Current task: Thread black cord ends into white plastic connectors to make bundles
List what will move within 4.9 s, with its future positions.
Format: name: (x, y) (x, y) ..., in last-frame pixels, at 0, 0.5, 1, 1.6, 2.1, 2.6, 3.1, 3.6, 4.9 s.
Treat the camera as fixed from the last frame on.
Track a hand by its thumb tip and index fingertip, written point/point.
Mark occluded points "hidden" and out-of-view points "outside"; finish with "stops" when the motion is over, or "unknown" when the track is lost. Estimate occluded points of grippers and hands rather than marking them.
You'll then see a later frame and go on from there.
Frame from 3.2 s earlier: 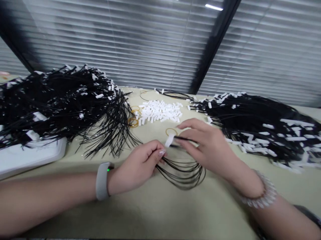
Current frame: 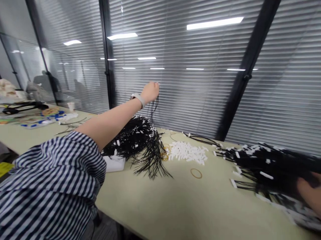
black cord bundle with white connectors: (154, 109) (214, 144) (206, 169) (203, 176) (214, 193) (208, 190) (210, 192) (210, 192) (207, 183)
small white plastic connector: hidden hidden hidden hidden hidden (188, 157) (185, 173) (184, 172) (181, 166)
left hand: (162, 85)/(159, 85) (222, 89)/(222, 102) (214, 121)/(219, 138) (192, 167)/(189, 170) (191, 181)/(187, 181) (186, 179)/(184, 181) (186, 182)/(186, 183) (185, 179)/(184, 185) (186, 172)/(184, 177)

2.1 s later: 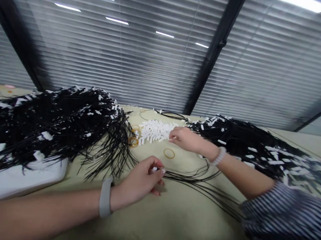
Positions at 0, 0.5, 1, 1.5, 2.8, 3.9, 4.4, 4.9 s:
black cord bundle with white connectors: (193, 181) (187, 179) (189, 180) (189, 181) (191, 179) (182, 182) (183, 187) (184, 191)
small white plastic connector: hidden (163, 143) (161, 165) (159, 165) (155, 158) (156, 158) (157, 163) (157, 165)
left hand: (168, 173)/(164, 172) (162, 171)/(160, 173) (163, 174)/(162, 175) (161, 172)/(160, 179) (163, 165)/(160, 170) (164, 165)/(162, 170) (164, 169)/(163, 175) (166, 171)/(164, 180)
right hand: (172, 142)/(171, 142) (163, 143)/(162, 145) (165, 161)/(157, 166) (164, 163)/(163, 161) (208, 115)/(205, 105) (171, 149)/(171, 153) (170, 153)/(166, 159) (169, 157)/(167, 164)

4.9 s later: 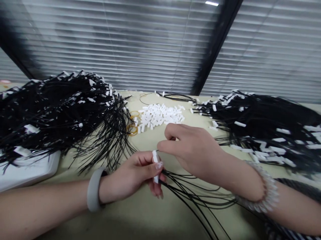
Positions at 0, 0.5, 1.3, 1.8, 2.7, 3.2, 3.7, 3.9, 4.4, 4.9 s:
black cord bundle with white connectors: (190, 190) (189, 188) (188, 183) (185, 179) (187, 179) (188, 183) (188, 183) (188, 183) (188, 183) (186, 179)
small white plastic connector: (155, 157) (154, 154) (153, 149) (153, 149) (155, 151) (155, 155) (156, 156) (156, 156) (154, 154) (153, 151)
left hand: (165, 165)/(164, 174) (165, 162)/(162, 168) (162, 156)/(160, 164) (163, 157)/(159, 163) (163, 158)/(160, 166) (164, 162)/(161, 171) (167, 163)/(162, 174) (168, 164)/(162, 175) (166, 161)/(161, 171) (162, 157)/(161, 164)
right hand: (170, 147)/(168, 154) (174, 141)/(169, 142) (169, 164)/(177, 177) (193, 151)/(188, 154) (174, 140)/(175, 147) (171, 145)/(183, 156) (170, 143)/(173, 153) (170, 145)/(176, 155) (169, 139)/(169, 143) (190, 165)/(188, 163)

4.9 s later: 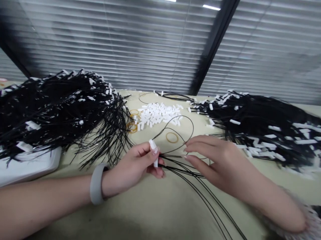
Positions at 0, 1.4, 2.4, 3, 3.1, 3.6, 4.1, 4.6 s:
black cord bundle with white connectors: (185, 170) (194, 182) (188, 187) stops
small white plastic connector: (153, 145) (159, 153) (159, 154) (161, 156) stops
left hand: (162, 150)/(160, 157) (168, 161)/(164, 169) (167, 163)/(165, 171) (167, 165)/(166, 174) (166, 165)/(165, 173) (167, 165)/(165, 173) (168, 164)/(166, 174) (171, 165)/(167, 174)
right hand: (188, 157)/(186, 157) (186, 144)/(186, 149) (188, 156)/(189, 162) (188, 155)/(186, 158) (187, 155)/(186, 158) (189, 154)/(190, 159) (187, 152)/(189, 158) (182, 154)/(178, 157)

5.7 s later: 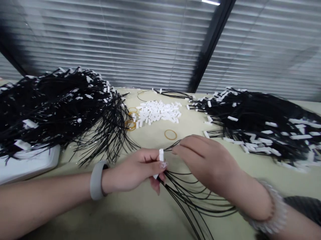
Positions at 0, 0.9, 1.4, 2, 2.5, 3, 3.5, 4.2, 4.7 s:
black cord bundle with white connectors: (188, 191) (180, 163) (185, 165) (189, 170) (187, 178) (186, 179) (186, 180) (185, 183) (186, 184)
small white plastic connector: (161, 155) (157, 144) (158, 144) (160, 149) (163, 154) (164, 156) (164, 157) (164, 159) (165, 160)
left hand: (170, 165)/(165, 173) (167, 150)/(163, 157) (166, 151)/(162, 158) (168, 157)/(165, 165) (171, 163)/(168, 172) (170, 165)/(167, 173) (171, 166)/(168, 175) (173, 167)/(170, 177) (172, 167)/(166, 179)
right hand: (181, 154)/(176, 158) (183, 169)/(192, 175) unknown

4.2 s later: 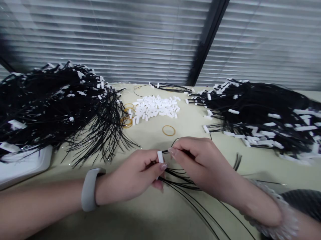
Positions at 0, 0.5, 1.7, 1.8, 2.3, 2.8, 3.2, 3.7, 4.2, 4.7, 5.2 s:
black cord bundle with white connectors: (184, 181) (185, 183) (186, 188) (187, 188) (185, 186) (183, 185) (182, 186) (181, 188) (181, 191) (181, 195) (181, 189)
left hand: (170, 165)/(167, 175) (169, 166)/(163, 178) (167, 167)/(160, 177) (167, 167)/(161, 176) (167, 167)/(161, 176) (166, 164)/(162, 174) (167, 165)/(162, 176) (166, 167)/(160, 178) (168, 170)/(158, 181) (167, 173)/(157, 185) (165, 168)/(156, 179)
right hand: (173, 150)/(182, 165) (176, 148)/(191, 164) (171, 149)/(182, 163) (170, 150)/(181, 163) (171, 151)/(182, 164) (169, 149)/(178, 163) (171, 150)/(176, 162) (176, 154)/(173, 161) (181, 155)/(172, 162) (179, 157)/(170, 166) (177, 152)/(178, 162)

